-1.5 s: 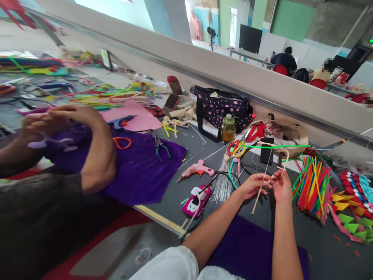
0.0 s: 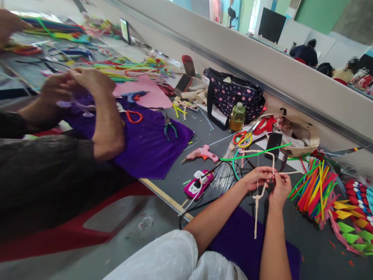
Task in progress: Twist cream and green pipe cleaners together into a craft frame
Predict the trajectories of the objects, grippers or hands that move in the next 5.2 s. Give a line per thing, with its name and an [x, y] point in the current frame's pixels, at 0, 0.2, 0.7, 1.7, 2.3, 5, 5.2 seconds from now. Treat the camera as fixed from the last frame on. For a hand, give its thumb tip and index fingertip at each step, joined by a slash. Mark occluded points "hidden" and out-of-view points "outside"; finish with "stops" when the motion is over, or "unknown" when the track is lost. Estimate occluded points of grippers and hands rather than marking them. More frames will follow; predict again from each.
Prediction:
left hand: [272, 177]/[276, 172] [271, 178]/[275, 173] [271, 179]/[275, 173] [270, 180]/[274, 171] [270, 180]/[274, 171] [267, 173]/[266, 183] [267, 171]/[266, 182]
right hand: [277, 173]/[279, 176] [281, 174]/[283, 177] [286, 174]/[288, 173] [271, 177]/[270, 176] [272, 177]/[270, 178] unknown

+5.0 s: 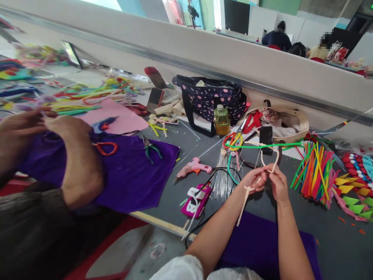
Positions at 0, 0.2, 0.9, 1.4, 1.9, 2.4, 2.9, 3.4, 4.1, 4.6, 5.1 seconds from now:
cream and green pipe cleaner wire frame: [269, 166] [269, 166] [270, 166] [269, 166] [274, 166] [277, 168] [273, 166] stops
left hand: [265, 168]/[265, 179] [264, 167]/[265, 178] [266, 174]/[269, 178] [267, 172]/[271, 177] [255, 159]/[266, 163] [269, 172]/[271, 169] [267, 173]/[269, 167] [263, 172]/[266, 164] [266, 176]/[268, 171] [261, 173]/[265, 169] [263, 175]/[265, 166]

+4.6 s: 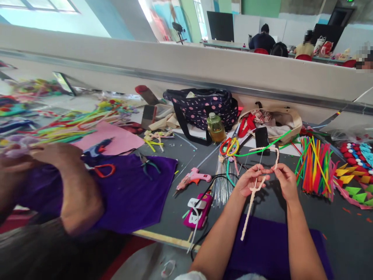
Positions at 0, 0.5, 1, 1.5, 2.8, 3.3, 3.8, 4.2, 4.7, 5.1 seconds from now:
cream and green pipe cleaner wire frame: [269, 168] [269, 167] [271, 166] [269, 166] [275, 161] [276, 162] [274, 161] [274, 162] [273, 167] [272, 165]
left hand: [260, 174]/[262, 169] [261, 175]/[263, 166] [266, 177]/[266, 167] [265, 177]/[263, 166] [267, 174]/[260, 160] [274, 169]/[279, 165] [272, 168]/[273, 168] [271, 169]/[274, 168] [271, 170]/[275, 170] [269, 170]/[275, 171]
right hand: [275, 170]/[273, 170] [277, 169]/[277, 171] [279, 168]/[279, 170] [280, 173]/[277, 172] [284, 164]/[282, 167] [280, 164]/[279, 166] [276, 170]/[276, 167] [275, 168]/[275, 167] [274, 169]/[275, 167] [273, 168]/[276, 170]

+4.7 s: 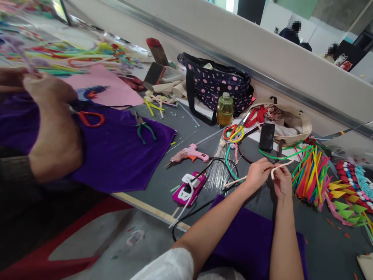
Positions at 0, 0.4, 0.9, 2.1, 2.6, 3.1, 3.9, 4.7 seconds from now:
cream and green pipe cleaner wire frame: [275, 166] [276, 164] [279, 165] [281, 167] [280, 165] [280, 164] [277, 161] [275, 178]

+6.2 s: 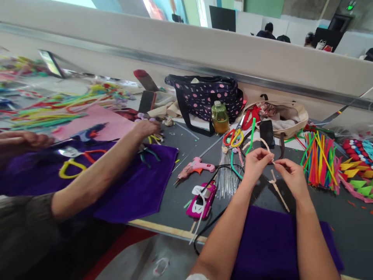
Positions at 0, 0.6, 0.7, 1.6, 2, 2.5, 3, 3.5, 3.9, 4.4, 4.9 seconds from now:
cream and green pipe cleaner wire frame: [272, 163] [285, 149] [288, 146] [296, 151] [294, 149] [293, 148] [293, 148] [294, 149] [295, 148] [297, 149] [298, 149]
left hand: [275, 155]/[271, 157] [264, 149]/[254, 143] [268, 150]/[260, 147] [286, 166]/[286, 166] [288, 165]/[284, 163] [282, 162]/[280, 161] [281, 162]/[280, 162] [283, 164]/[280, 163] [283, 162]/[279, 161] [283, 170]/[281, 166] [285, 171]/[282, 167]
right hand: [276, 165]/[273, 165] [291, 157]/[291, 158] [293, 156]/[294, 158] [300, 155]/[298, 158] [300, 155]/[296, 154] [295, 157]/[293, 157] [296, 157]/[294, 156] [299, 158]/[298, 158] [297, 155]/[295, 158] [300, 165]/[299, 163] [300, 165]/[301, 164]

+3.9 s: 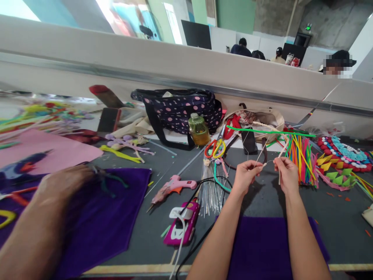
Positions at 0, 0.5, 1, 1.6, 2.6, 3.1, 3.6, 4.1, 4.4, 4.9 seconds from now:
left hand: [264, 167]/[262, 166] [265, 175]/[264, 172] [267, 176]/[265, 172] [268, 171]/[265, 168] [270, 176]/[270, 174] [268, 173]/[266, 171] [266, 169]/[266, 168] [265, 164]/[261, 173] [261, 162]/[255, 171] [262, 162]/[257, 171]
right hand: [276, 159]/[276, 161] [279, 167]/[279, 166] [279, 168]/[280, 167] [280, 162]/[281, 163] [283, 164]/[287, 167] [282, 164]/[287, 167] [282, 162]/[288, 165] [279, 164]/[280, 163] [277, 164]/[274, 160] [271, 163]/[273, 159]

